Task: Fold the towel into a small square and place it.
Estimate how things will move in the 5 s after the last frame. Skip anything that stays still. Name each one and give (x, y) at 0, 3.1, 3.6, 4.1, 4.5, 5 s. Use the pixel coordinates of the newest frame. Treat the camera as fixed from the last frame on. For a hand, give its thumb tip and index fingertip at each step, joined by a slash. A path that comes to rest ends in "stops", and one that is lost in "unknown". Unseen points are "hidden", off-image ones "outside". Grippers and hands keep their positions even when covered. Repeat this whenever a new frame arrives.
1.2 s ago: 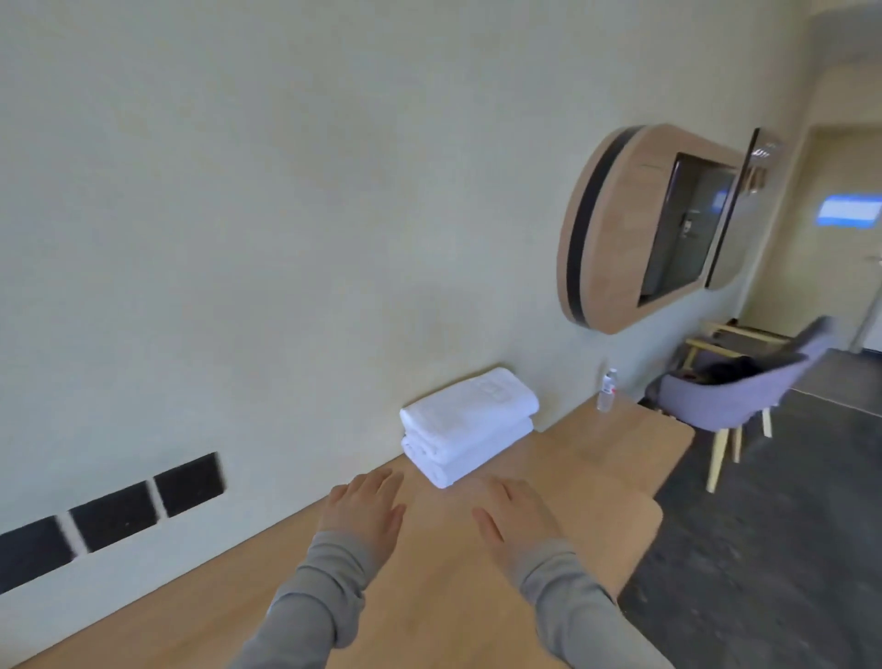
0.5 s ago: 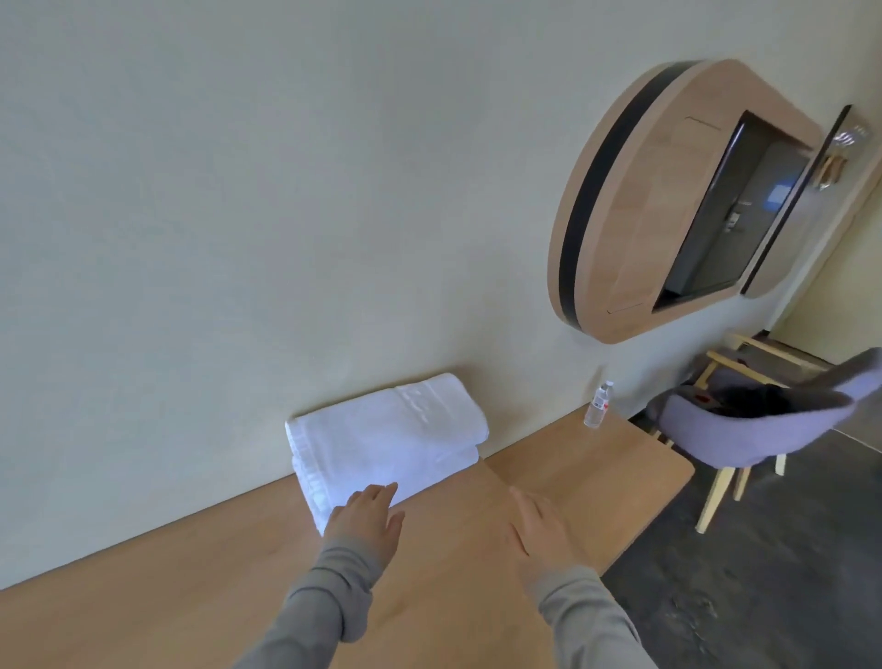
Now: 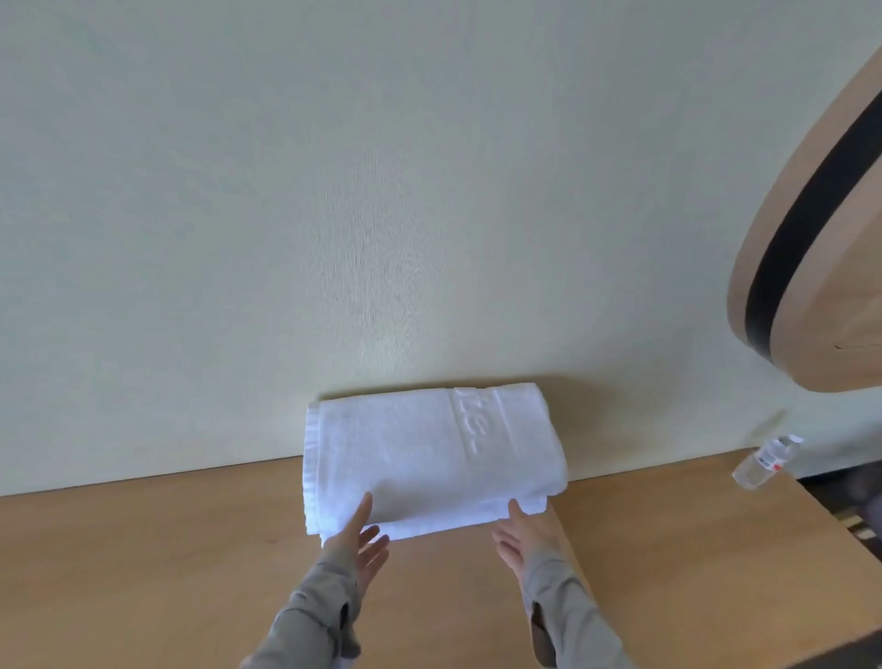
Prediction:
white folded towel with embossed logo: (433, 451) hidden outside outside outside outside

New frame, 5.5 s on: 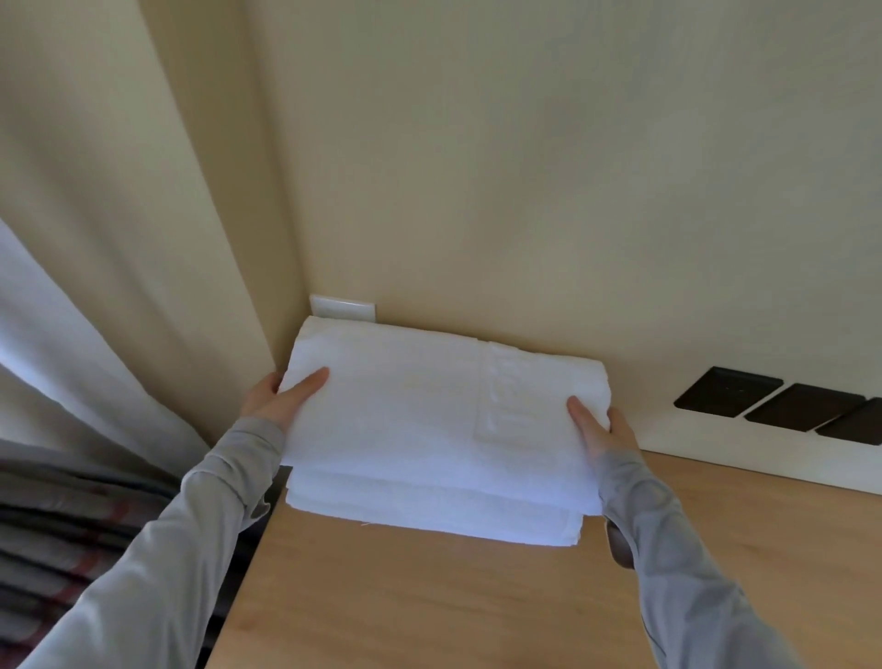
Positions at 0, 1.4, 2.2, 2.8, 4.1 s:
left hand: (326, 365)/(308, 374) (360, 478)/(369, 368) (490, 385)/(486, 348) outside outside
right hand: (571, 395)/(586, 403) (548, 505)/(559, 394) (605, 407)/(607, 379) outside outside

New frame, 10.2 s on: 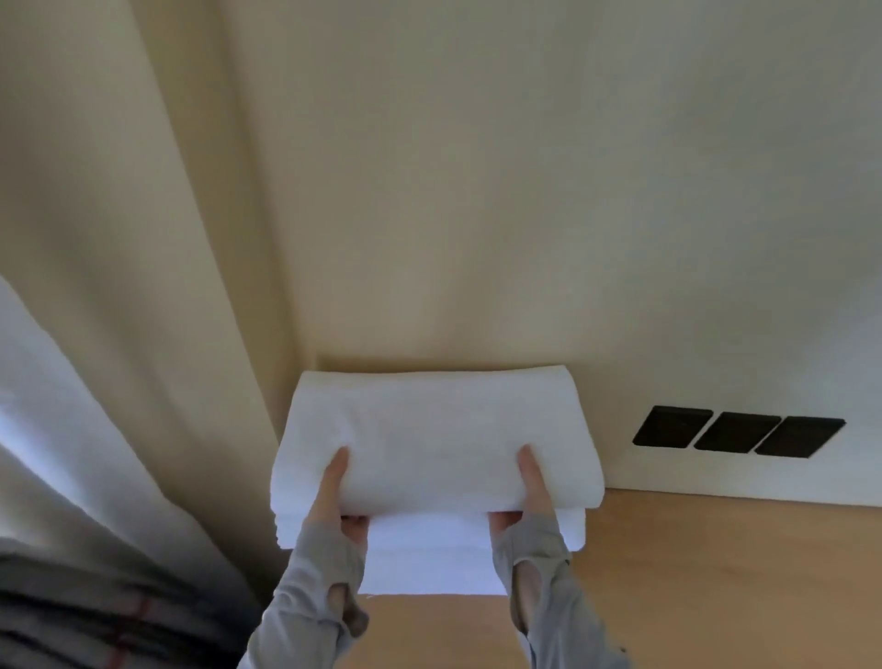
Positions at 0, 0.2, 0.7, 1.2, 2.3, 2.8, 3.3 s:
plain white folded towel: (436, 440) (434, 445) (435, 420) (437, 442) stops
left hand: (352, 448)/(341, 455) (298, 448)/(306, 469) (315, 396)/(308, 412) (326, 421)/(319, 437) (375, 411)/(362, 370) (335, 503)/(330, 414) (302, 595)/(340, 446)
right hand: (513, 447)/(514, 456) (571, 447)/(559, 459) (561, 406)/(572, 393) (551, 399)/(561, 415) (521, 424)/(534, 386) (516, 510)/(528, 419) (549, 583)/(527, 453)

